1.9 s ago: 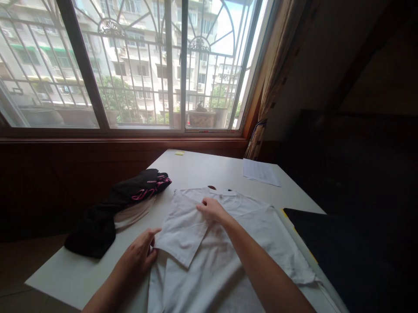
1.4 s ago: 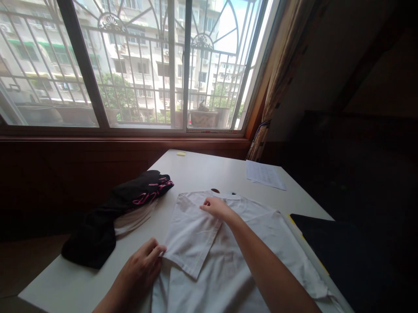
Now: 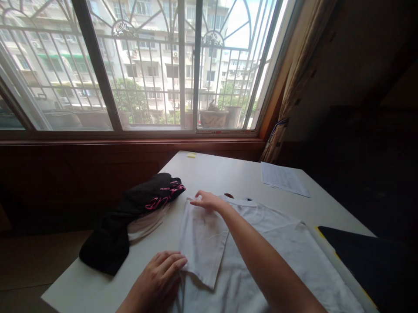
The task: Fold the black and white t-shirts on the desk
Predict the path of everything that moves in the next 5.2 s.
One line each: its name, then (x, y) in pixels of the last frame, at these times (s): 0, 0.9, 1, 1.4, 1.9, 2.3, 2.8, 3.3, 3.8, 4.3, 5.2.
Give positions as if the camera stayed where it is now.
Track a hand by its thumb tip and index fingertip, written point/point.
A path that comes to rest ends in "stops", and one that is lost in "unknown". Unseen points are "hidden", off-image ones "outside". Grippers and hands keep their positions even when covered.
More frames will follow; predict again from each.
white t-shirt: (251, 256) (251, 262) (252, 262) (252, 262) (241, 252) stops
left hand: (174, 276)/(189, 263) (170, 277)/(191, 258) (168, 277)/(190, 256) (168, 272)/(188, 253) (182, 244)/(191, 237) (203, 217)/(201, 204) (205, 201)/(203, 192) (207, 193)/(205, 185) (207, 190)/(205, 182) (207, 188)/(206, 181) (194, 239)/(200, 223)
right hand: (192, 204)/(196, 198) (216, 214)/(212, 202) (208, 214)/(204, 206) (187, 226)/(184, 212) (279, 219)/(272, 217) (290, 237)/(287, 227) (280, 218)/(282, 210) (275, 208)/(277, 201) (272, 203)/(273, 196) unknown

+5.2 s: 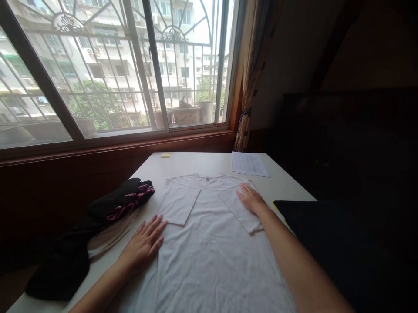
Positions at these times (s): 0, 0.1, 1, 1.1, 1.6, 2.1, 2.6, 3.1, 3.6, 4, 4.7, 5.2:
white t-shirt: (210, 239) (210, 239) (208, 255) (208, 256) (209, 256) (211, 256) (210, 254) (209, 255) (209, 254) (209, 254) (206, 250) (207, 243)
left hand: (161, 239)/(168, 222) (158, 242)/(164, 224) (137, 240)/(142, 224) (138, 241)/(147, 226) (173, 242)/(176, 225) (158, 239)/(161, 229) (154, 238)/(156, 222) (157, 232)/(160, 222) (154, 232)/(157, 227) (147, 221)/(151, 210) (147, 221)/(151, 219) (148, 223)/(149, 224)
right hand: (239, 192)/(240, 186) (240, 193)/(241, 186) (251, 232)/(250, 216) (251, 232)/(250, 217) (250, 233)/(250, 216) (250, 233)/(249, 217) (250, 232)/(249, 217) (250, 233)/(250, 217) (251, 233)/(249, 218) (215, 236)/(214, 229) (175, 226)/(173, 224) (180, 202)/(177, 202)

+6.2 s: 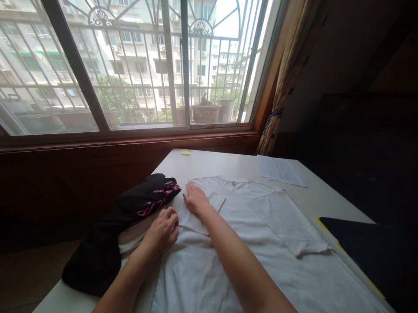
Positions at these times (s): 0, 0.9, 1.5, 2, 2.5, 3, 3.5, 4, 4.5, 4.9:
white t-shirt: (236, 243) (238, 240) (234, 255) stops
left hand: (175, 226)/(179, 225) (189, 233)/(189, 214) (188, 234)/(188, 215) (195, 242)/(200, 226) (199, 249)/(207, 233) (203, 262)/(212, 239) (203, 256)/(211, 234) stops
right hand: (184, 194)/(186, 185) (185, 189)/(187, 181) (243, 202)/(237, 193) (285, 234)/(279, 219) (287, 234)/(281, 220) (286, 238)/(283, 221) stops

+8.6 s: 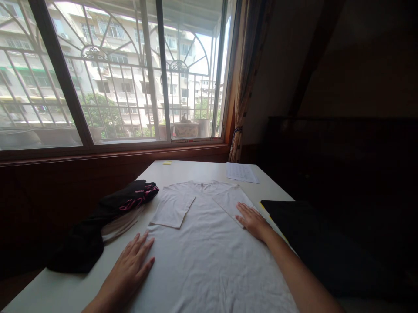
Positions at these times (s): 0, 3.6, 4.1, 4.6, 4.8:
white t-shirt: (205, 246) (223, 244) stops
left hand: (152, 260)/(155, 240) (124, 249)/(131, 230) unknown
right hand: (237, 217)/(236, 206) (318, 208)/(322, 215) unknown

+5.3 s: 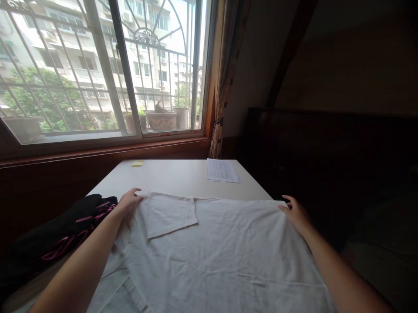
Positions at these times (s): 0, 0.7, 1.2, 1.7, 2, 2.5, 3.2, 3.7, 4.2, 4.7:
white t-shirt: (199, 256) (196, 250) (193, 245) (193, 245) (193, 245) (193, 245) (194, 252) (196, 256) (194, 248) (194, 248)
left hand: (144, 197)/(141, 191) (157, 199)/(161, 195) (177, 203)/(178, 195) (174, 199)/(174, 191) (174, 199)/(173, 190) (171, 198)/(170, 191) (143, 201)/(142, 193) unknown
right hand: (280, 205)/(282, 196) (239, 191)/(235, 188) (186, 201)/(185, 194) (188, 199)/(190, 191) (204, 198)/(206, 190) (213, 197)/(215, 189) (215, 201)/(214, 197) (217, 207)/(217, 199) (214, 201)/(215, 193) (214, 196)/(217, 189)

